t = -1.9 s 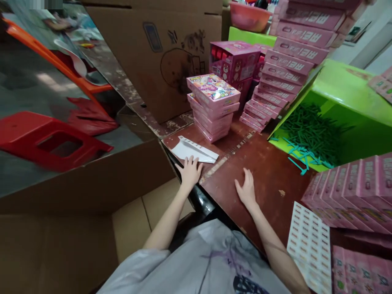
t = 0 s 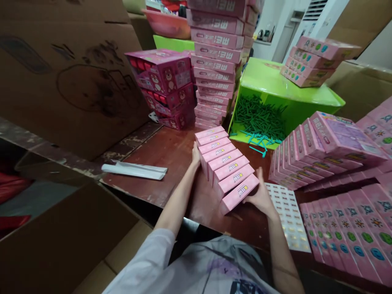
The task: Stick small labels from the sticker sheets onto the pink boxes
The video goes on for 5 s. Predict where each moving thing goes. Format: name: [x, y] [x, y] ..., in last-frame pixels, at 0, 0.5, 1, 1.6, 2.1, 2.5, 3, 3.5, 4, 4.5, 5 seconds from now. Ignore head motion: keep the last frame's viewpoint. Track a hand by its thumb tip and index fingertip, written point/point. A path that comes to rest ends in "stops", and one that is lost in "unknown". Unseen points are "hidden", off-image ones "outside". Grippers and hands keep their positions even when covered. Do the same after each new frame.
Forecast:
batch of pink boxes: [225, 167] [230, 161] [232, 166] [233, 152] stops
folded, partly used sticker sheet: [135, 170] [135, 170] [135, 170] [139, 172] [162, 192] [213, 209] [235, 207] stops
right hand: [238, 197]/[257, 167] [235, 179]/[246, 166] [238, 185]/[249, 174] [246, 211]/[269, 203] [193, 203]/[192, 194] [228, 197]/[220, 195] [241, 192]/[240, 192] [243, 177]/[244, 179] [239, 182]/[237, 170] [236, 188]/[236, 191] [237, 191]/[236, 195]

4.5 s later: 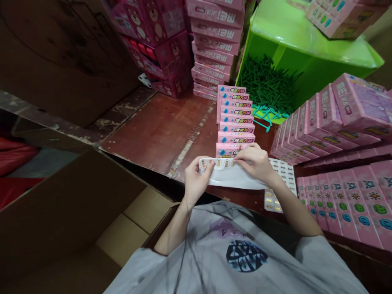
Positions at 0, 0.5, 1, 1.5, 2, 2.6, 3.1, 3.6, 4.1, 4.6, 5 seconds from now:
folded, partly used sticker sheet: [233, 173] [233, 175] [239, 178] [238, 174] [238, 172] [240, 174] [239, 174] [240, 171] [236, 173] [241, 180] [236, 177]
left hand: [214, 162]/[211, 160] [215, 163]/[211, 161] [216, 163]/[213, 162] [221, 163]/[219, 160] [221, 159]/[219, 159] [218, 161]/[216, 160] [224, 160]/[223, 159] [215, 159]/[215, 160] [215, 159]/[215, 159] [214, 159]/[222, 163] [212, 157]/[214, 169]
right hand: [236, 159]/[235, 162] [236, 162]/[235, 166] [239, 137]/[243, 136] [234, 159]/[232, 156] [235, 159]/[236, 163] [240, 126]/[239, 117] [229, 159]/[230, 161] [241, 113]/[242, 112] [233, 122]/[231, 115] [222, 162]/[222, 163] [222, 166]/[221, 168]

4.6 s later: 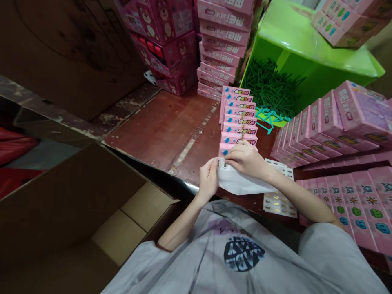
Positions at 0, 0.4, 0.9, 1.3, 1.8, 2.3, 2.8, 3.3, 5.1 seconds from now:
folded, partly used sticker sheet: [244, 179] [241, 178] [236, 175] [235, 170] [238, 173] [238, 180] [233, 177] [233, 171] outside
left hand: [217, 158]/[225, 163] [215, 156]/[216, 168] [201, 154]/[205, 164] [198, 152]/[204, 161] [214, 156]/[219, 168] [209, 156]/[210, 167] [197, 157]/[199, 167] [194, 154]/[202, 157] unknown
right hand: [224, 161]/[224, 162] [224, 165]/[223, 167] [242, 107]/[244, 106] [241, 110]/[243, 89] [215, 161]/[214, 161] [224, 161]/[222, 165] [242, 103]/[243, 102] [247, 138]/[245, 123] outside

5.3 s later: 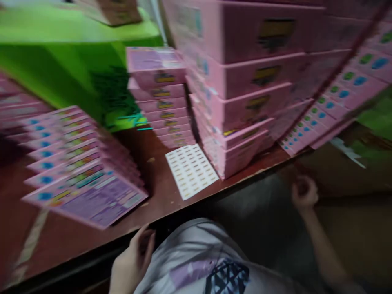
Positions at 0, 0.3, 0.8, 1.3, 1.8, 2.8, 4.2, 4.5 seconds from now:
full sticker sheet: [192, 170] [192, 170] [188, 172] [142, 184] [111, 215] [57, 233] outside outside
left hand: [152, 238]/[148, 225] [166, 216]/[172, 206] [151, 214]/[156, 203] [123, 195]/[139, 188] [66, 226]/[42, 215] outside outside outside
right hand: [292, 186]/[298, 180] [194, 204]/[191, 191] [187, 189]/[191, 182] [148, 221]/[155, 195] [155, 209]/[154, 211] [102, 183]/[109, 187] outside outside

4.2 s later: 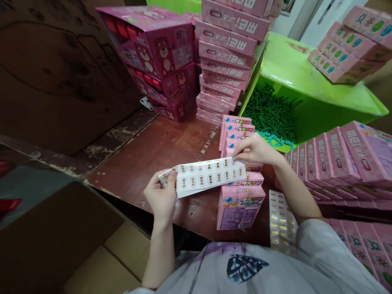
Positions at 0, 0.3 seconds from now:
full sticker sheet: [205, 176] [193, 165]
left hand: [175, 170]/[173, 171] [166, 167]/[163, 169]
right hand: [233, 159]/[233, 162] [240, 115]/[241, 115]

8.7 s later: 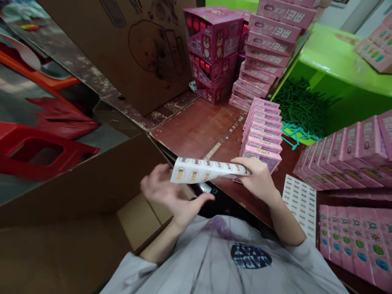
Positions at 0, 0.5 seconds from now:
full sticker sheet: [207, 170] [218, 164]
right hand: [238, 169]/[230, 164] [241, 174]/[241, 159]

